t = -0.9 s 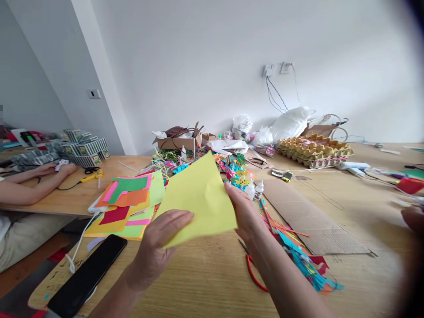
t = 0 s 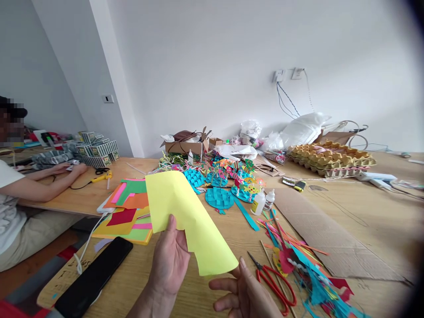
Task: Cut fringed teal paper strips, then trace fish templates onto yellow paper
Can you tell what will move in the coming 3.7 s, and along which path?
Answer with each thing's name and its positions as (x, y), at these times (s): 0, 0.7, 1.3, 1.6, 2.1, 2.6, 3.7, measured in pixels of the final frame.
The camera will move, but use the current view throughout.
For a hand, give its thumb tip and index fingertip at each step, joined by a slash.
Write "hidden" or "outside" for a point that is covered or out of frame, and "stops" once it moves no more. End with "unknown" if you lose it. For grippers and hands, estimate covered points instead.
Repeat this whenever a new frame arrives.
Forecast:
yellow paper sheet: (185, 216) (231, 244) (228, 244) (226, 242) (213, 245) stops
left hand: (174, 214)/(176, 198) (235, 299)/(248, 295) (228, 291)/(238, 285) (226, 288)/(236, 281) (194, 277)/(220, 274) (185, 277)/(216, 274) (193, 293)/(217, 282)
right hand: (235, 255)/(215, 265) (269, 240)/(239, 239) (247, 255)/(241, 242) (245, 252)/(242, 239) (236, 250)/(232, 236) (284, 290)/(270, 286) (267, 268)/(269, 276)

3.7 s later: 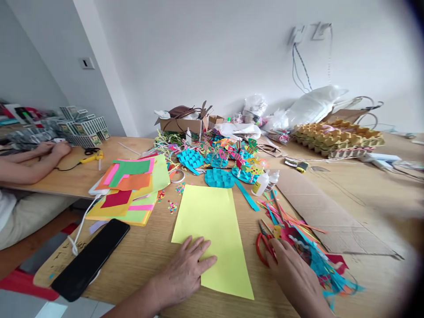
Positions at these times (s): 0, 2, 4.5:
right hand: (267, 247)/(267, 253) (223, 275)/(217, 279) unknown

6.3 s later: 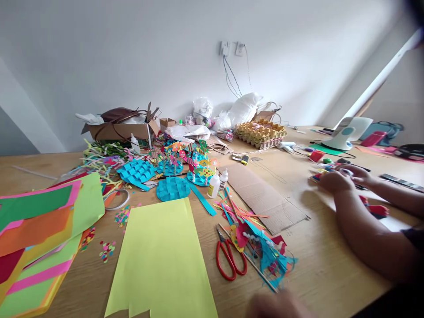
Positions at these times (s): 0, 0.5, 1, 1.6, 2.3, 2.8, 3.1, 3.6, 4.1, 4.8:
black-tipped ballpoint pen: hidden hidden hidden (232, 193) (194, 214) (176, 231) (174, 234) (171, 237) (169, 239) (168, 241)
right hand: (261, 244)/(258, 250) (247, 260)/(244, 267) (233, 215)/(237, 218) (232, 203)/(232, 206) (196, 218)/(188, 216) (182, 234)/(174, 232) (180, 236)/(172, 235) (176, 239)/(171, 239) (175, 241)/(170, 242) (173, 243)/(169, 244)

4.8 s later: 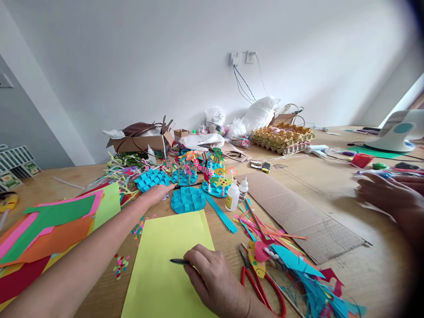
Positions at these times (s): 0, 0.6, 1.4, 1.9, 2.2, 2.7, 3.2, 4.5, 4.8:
black-tipped ballpoint pen: (183, 262) (182, 263) (181, 263) (181, 263) (181, 264) (191, 251) (247, 205) (240, 238) (237, 242)
white paper fish template: hidden hidden hidden (157, 183) (153, 181) (162, 183) hidden (229, 238) (230, 238)
rounded white paper template: hidden hidden hidden (157, 185) (154, 183) (164, 185) hidden (222, 243) (222, 243)
left hand: (170, 197)/(171, 192) (170, 200)/(171, 195) (171, 192)/(171, 187) (158, 176)/(157, 172) (153, 174)/(153, 172) (161, 178)/(162, 168) (234, 244)/(234, 248) (191, 283)/(203, 249) (159, 263)/(165, 240)
right hand: (188, 266)/(183, 267) (187, 268)/(183, 269) (187, 267)/(184, 269) (186, 267)/(184, 269) (187, 268)/(184, 270) (198, 254)/(191, 255) (246, 213)/(246, 209) (237, 239)/(237, 236) (236, 247)/(234, 241)

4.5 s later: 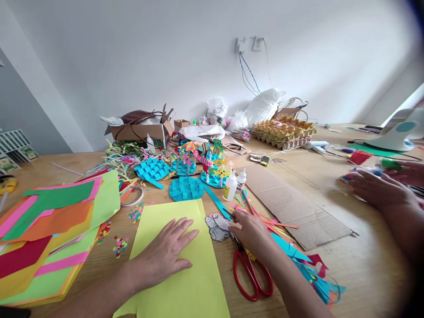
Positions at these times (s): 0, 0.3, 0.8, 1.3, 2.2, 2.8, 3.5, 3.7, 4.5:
yellow paper sheet: (178, 261) (178, 261) (175, 265) (175, 266) (171, 271) stops
black-tipped ballpoint pen: (235, 225) (232, 228) (232, 223) (233, 219) outside outside (223, 281) (224, 281) (197, 300)
white paper fish template: (224, 224) (225, 225) (224, 223) (225, 220) (185, 315) outside outside outside outside
left hand: (187, 263)/(199, 234) (157, 245)/(163, 224) outside/(191, 291) outside/(194, 300) outside/(173, 299) outside outside outside outside
right hand: (232, 225)/(232, 223) (231, 233)/(229, 227) (234, 228)/(231, 227) (233, 224)/(232, 226) outside outside (225, 294)/(209, 274) (229, 298)/(220, 263) outside

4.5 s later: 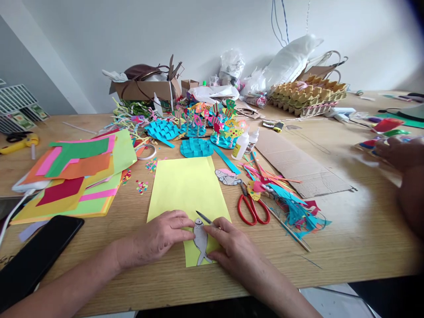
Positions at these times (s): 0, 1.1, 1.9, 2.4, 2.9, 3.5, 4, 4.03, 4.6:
black-tipped ballpoint pen: (209, 222) (203, 218) (202, 216) (200, 217) (199, 218) (200, 217) (219, 233) (223, 236) (244, 258)
left hand: (182, 236)/(199, 239) (177, 242)/(194, 247) (176, 243)/(196, 243) (172, 242)/(193, 242) (169, 231)/(188, 238) (182, 243)/(198, 250) (185, 240)/(199, 244) (184, 239)/(199, 244) (188, 230)/(196, 246)
right hand: (211, 254)/(199, 232) (202, 257)/(196, 228) (202, 254)/(195, 229) (202, 255)/(195, 229) (200, 254)/(193, 228) (203, 252)/(193, 227) (216, 231)/(203, 218) (221, 230)/(206, 220) (214, 251)/(206, 256)

